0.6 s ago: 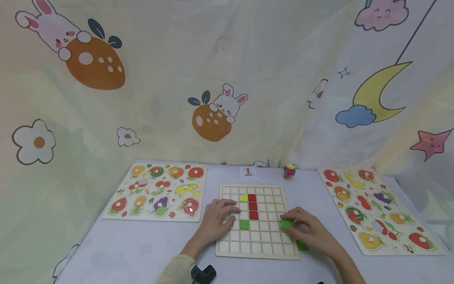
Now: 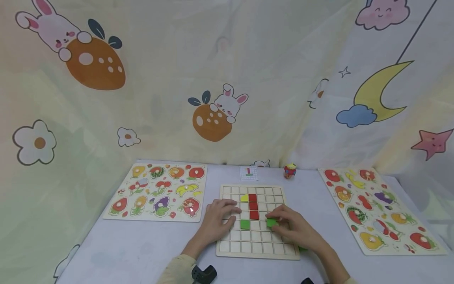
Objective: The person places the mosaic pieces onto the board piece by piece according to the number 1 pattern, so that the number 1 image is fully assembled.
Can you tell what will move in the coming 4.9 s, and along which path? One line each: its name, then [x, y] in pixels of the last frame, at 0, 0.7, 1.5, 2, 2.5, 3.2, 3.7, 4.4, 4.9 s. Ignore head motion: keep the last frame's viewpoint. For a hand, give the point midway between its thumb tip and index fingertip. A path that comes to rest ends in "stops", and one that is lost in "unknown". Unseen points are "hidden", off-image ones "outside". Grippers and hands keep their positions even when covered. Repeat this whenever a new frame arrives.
green square mosaic tile: [272, 223] [259, 225] [254, 225] stops
green square mosaic tile: [302, 248] [302, 248] [302, 248] [302, 248] [302, 248] [302, 248] [303, 245] [297, 232] [286, 227]
right hand: [270, 224] [258, 229] [255, 228] [262, 227] [287, 231] [303, 248] [303, 248] [298, 236] [287, 230]

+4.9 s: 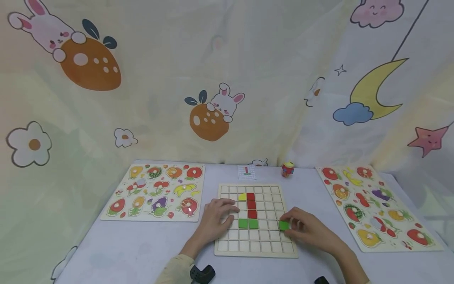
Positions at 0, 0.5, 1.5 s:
green square mosaic tile: [284, 226] [276, 223] [263, 224]
right hand: [285, 229] [276, 226] [263, 226]

